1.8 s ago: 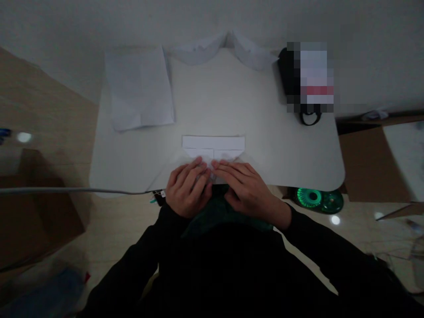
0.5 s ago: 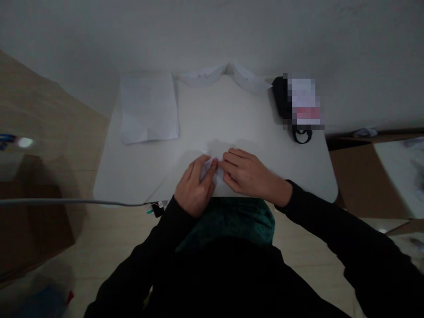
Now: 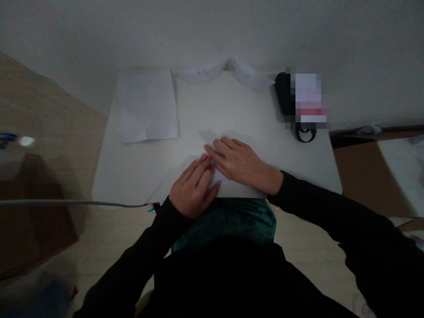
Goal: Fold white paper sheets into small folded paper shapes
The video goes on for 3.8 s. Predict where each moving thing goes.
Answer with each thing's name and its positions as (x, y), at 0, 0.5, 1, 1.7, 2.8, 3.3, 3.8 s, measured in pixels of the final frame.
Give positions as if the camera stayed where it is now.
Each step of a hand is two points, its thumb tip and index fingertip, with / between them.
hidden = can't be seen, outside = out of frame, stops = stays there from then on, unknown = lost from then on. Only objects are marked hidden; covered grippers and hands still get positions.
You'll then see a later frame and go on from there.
left hand: (216, 185)/(217, 168) (217, 190)/(218, 169) (203, 186)/(213, 175) (212, 172)/(206, 171) (198, 172)/(201, 163) (224, 187)/(231, 171) (204, 196)/(206, 176)
right hand: (216, 160)/(206, 150) (232, 186)/(223, 169) (230, 185)/(220, 174) (216, 172)/(221, 172) (228, 165)/(240, 153) (231, 165)/(243, 154) (233, 164)/(245, 158)

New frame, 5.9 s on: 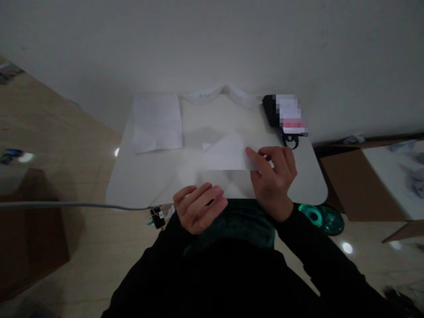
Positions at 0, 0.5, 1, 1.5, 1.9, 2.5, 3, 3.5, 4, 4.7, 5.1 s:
folded white paper: (232, 155) (223, 172) (224, 172) (223, 167) (223, 168) (223, 168) (225, 165) (223, 166) (221, 168) (228, 154) (223, 133)
left hand: (220, 193)/(228, 203) (219, 185)/(221, 171) (217, 183)/(217, 181) (217, 173)/(210, 169) (215, 173)/(209, 171) (224, 172)/(214, 166) (225, 172)/(217, 162) (222, 170)/(216, 163) (203, 174)/(201, 165) (218, 162)/(214, 161) (227, 131)/(221, 129)
right hand: (253, 160)/(242, 153) (234, 179)/(227, 172) (237, 181)/(230, 177) (230, 171)/(236, 172) (229, 168)/(240, 173) (228, 166)/(242, 173) (230, 166)/(233, 160) (227, 179)/(223, 174) (244, 172)/(240, 169) (243, 162)/(245, 150) (236, 132)/(241, 131)

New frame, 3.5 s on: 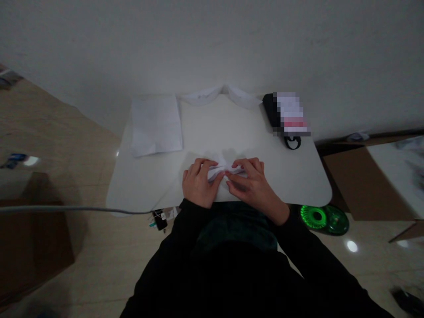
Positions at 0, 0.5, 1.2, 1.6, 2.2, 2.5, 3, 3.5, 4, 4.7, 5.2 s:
folded white paper: (224, 168) (222, 170) (229, 155) (224, 135) (217, 140) (222, 135) (221, 137) (221, 140) (220, 142) (219, 144) (223, 117)
left hand: (223, 172)/(217, 165) (204, 176)/(201, 168) (219, 164)/(214, 163) (227, 133)/(221, 130) (224, 124)/(230, 146) (230, 140)/(229, 141) (228, 135)/(224, 133) (230, 139)/(224, 138) (231, 139)/(225, 138) (231, 138)/(228, 136) (216, 113)/(213, 115)
right hand: (228, 182)/(224, 176) (245, 174)/(241, 171) (244, 164)/(246, 151) (237, 134)/(241, 132) (233, 130)/(234, 126) (235, 131)/(240, 118) (233, 134)/(236, 134) (232, 136)/(231, 139) (230, 142)/(230, 142) (226, 141)/(225, 145) (239, 124)/(238, 126)

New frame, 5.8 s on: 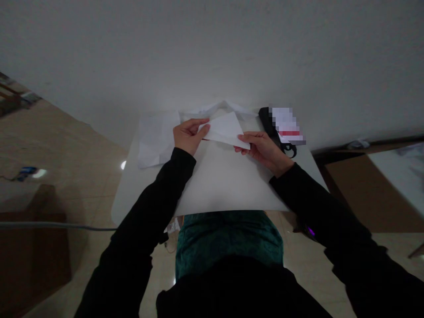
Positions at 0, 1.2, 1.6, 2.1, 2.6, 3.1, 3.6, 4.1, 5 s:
folded white paper: (225, 130) (228, 128) (231, 125) (229, 121) (231, 120) (226, 124) (218, 129) (219, 129) (221, 133)
left hand: (211, 126)/(208, 121) (205, 127)/(210, 127) (214, 141)/(213, 123) (213, 128)/(205, 128) (215, 127)/(205, 124) (205, 117)/(200, 113) (229, 137)/(226, 132) (230, 138)/(228, 133) (235, 142)/(230, 135)
right hand: (237, 137)/(235, 140) (245, 129)/(245, 123) (256, 122)/(249, 124) (244, 130)/(241, 130) (246, 127)/(250, 122) (243, 138)/(239, 138) (232, 142)/(231, 143) (232, 140)/(235, 141) (238, 131)/(247, 135)

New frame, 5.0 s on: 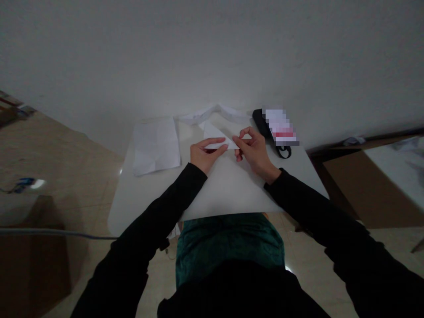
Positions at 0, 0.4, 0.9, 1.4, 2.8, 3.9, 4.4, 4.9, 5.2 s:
folded white paper: (215, 138) (212, 135) (212, 133) (213, 129) (223, 134) (235, 160) (236, 162) (234, 162) (229, 158)
left hand: (230, 146)/(224, 139) (223, 142)/(221, 138) (223, 140)/(224, 138) (231, 143)/(224, 147) (201, 124)/(199, 116) (219, 162)/(215, 159) (219, 164)/(214, 161) (219, 158)/(223, 154) (216, 149)/(216, 152)
right hand: (232, 136)/(241, 139) (226, 150)/(229, 148) (228, 140)/(233, 143) (227, 143)/(234, 142) (235, 135)/(234, 141) (240, 149)/(239, 152) (241, 153)/(241, 159) (241, 153)/(240, 157) (234, 151)/(235, 154)

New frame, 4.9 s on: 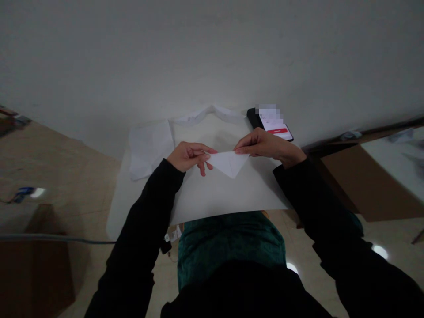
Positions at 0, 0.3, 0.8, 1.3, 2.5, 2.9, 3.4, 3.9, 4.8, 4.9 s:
folded white paper: (230, 163) (225, 159) (210, 142) (206, 139) (219, 151) (220, 151) (215, 146) (217, 142) (218, 151) (218, 151)
left hand: (214, 159)/(218, 155) (211, 151)/(212, 153) (199, 132)/(197, 125) (209, 138)/(210, 129) (219, 151)/(217, 134) (216, 146)/(218, 140) (214, 141)/(211, 134) (221, 151)/(206, 130) (217, 143)/(213, 150) (217, 143)/(213, 150)
right hand: (236, 153)/(236, 158) (229, 151)/(230, 155) (222, 151)/(219, 150) (215, 151)/(213, 150) (219, 150)/(217, 150) (226, 144)/(220, 141) (224, 145)/(219, 139) (224, 141)/(224, 131) (223, 141)/(226, 144) (224, 140)/(226, 141)

